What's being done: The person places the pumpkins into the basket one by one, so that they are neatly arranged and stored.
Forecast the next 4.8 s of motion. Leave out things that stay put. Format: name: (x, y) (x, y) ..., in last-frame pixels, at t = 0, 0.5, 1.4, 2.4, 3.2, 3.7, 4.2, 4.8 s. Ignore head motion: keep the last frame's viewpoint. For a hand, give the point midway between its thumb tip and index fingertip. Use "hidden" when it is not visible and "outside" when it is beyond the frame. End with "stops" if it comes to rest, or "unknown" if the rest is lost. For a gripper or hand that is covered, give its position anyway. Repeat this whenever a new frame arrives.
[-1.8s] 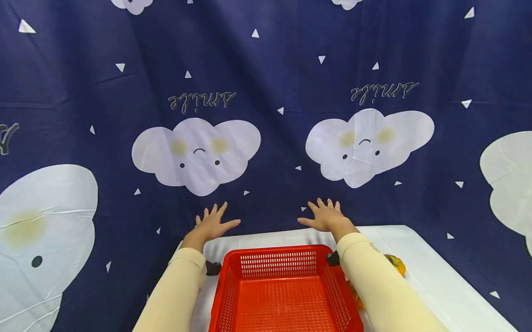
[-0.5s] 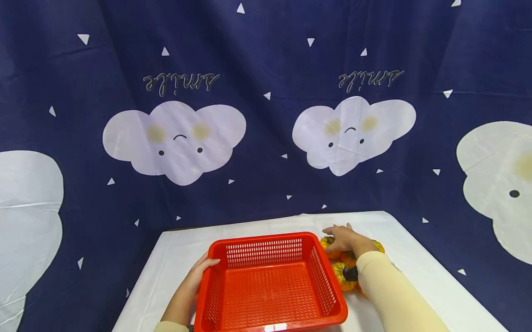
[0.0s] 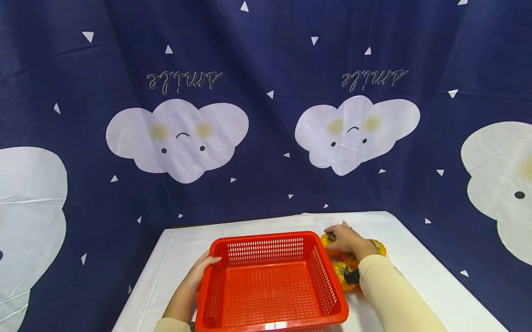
small orange pumpkin: (330, 243) (330, 230) (258, 226) (235, 272) stops
right hand: (325, 242) (327, 228) (256, 226) (230, 272) (232, 253) (310, 180) (347, 217) (340, 235)

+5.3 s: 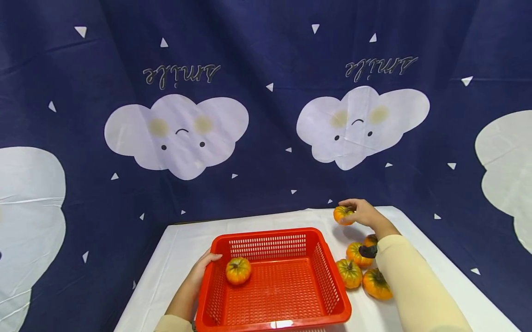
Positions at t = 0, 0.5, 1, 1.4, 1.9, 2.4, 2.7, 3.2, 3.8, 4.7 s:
small orange pumpkin: (344, 215) (339, 203) (334, 200) (326, 200) (318, 204) (311, 207) (305, 208) (297, 210) (288, 213) (273, 222)
right hand: (340, 213) (336, 202) (330, 199) (322, 199) (315, 203) (307, 206) (302, 208) (295, 210) (286, 215) (272, 224)

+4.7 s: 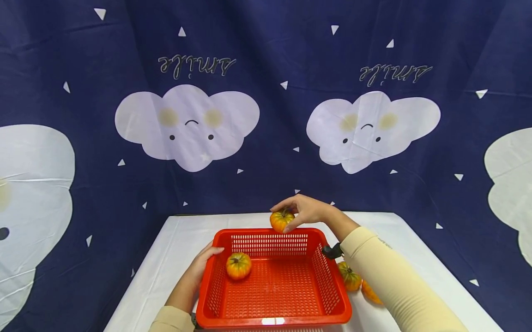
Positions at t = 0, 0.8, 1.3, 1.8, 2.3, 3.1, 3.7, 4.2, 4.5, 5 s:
small orange pumpkin: (282, 220) (269, 232) (262, 244) (250, 253) (241, 269) (237, 277) (237, 293) (237, 299) (235, 299) (234, 302)
right hand: (278, 222) (265, 234) (257, 245) (245, 255) (237, 272) (232, 282) (234, 298) (234, 303) (233, 303) (233, 296)

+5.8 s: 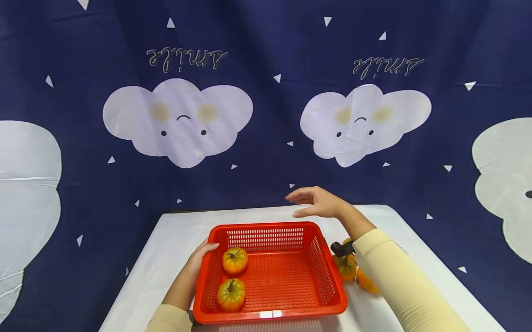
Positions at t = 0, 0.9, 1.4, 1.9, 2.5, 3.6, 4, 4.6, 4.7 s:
small orange pumpkin: (372, 243) (372, 243) (376, 242) (377, 239) (367, 222) (339, 210) (333, 210) (326, 205) (324, 205)
right hand: (292, 209) (371, 228) (371, 241) (372, 236) (363, 220) (335, 208) (330, 207) (322, 204) (320, 203)

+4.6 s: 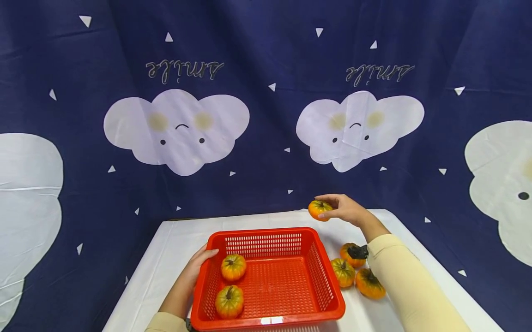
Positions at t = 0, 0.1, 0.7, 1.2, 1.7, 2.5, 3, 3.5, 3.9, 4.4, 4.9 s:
small orange pumpkin: (320, 209) (319, 209) (302, 207) (299, 210) (290, 218) (278, 227) (269, 234) (262, 246) (260, 257) (259, 265) (256, 269)
right hand: (318, 208) (316, 208) (300, 206) (298, 209) (289, 218) (276, 227) (266, 234) (259, 246) (256, 257) (257, 270) (254, 273)

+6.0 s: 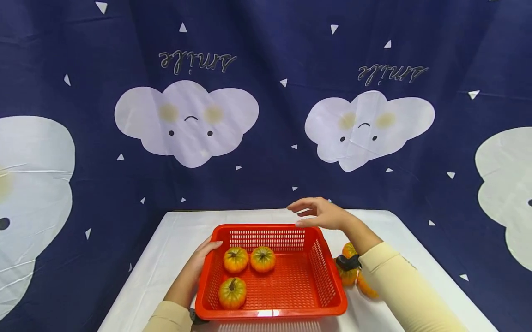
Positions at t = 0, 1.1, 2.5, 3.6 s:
small orange pumpkin: (352, 253) (355, 252) (361, 236) (347, 225)
right hand: (294, 219) (354, 249) (359, 235) (345, 223)

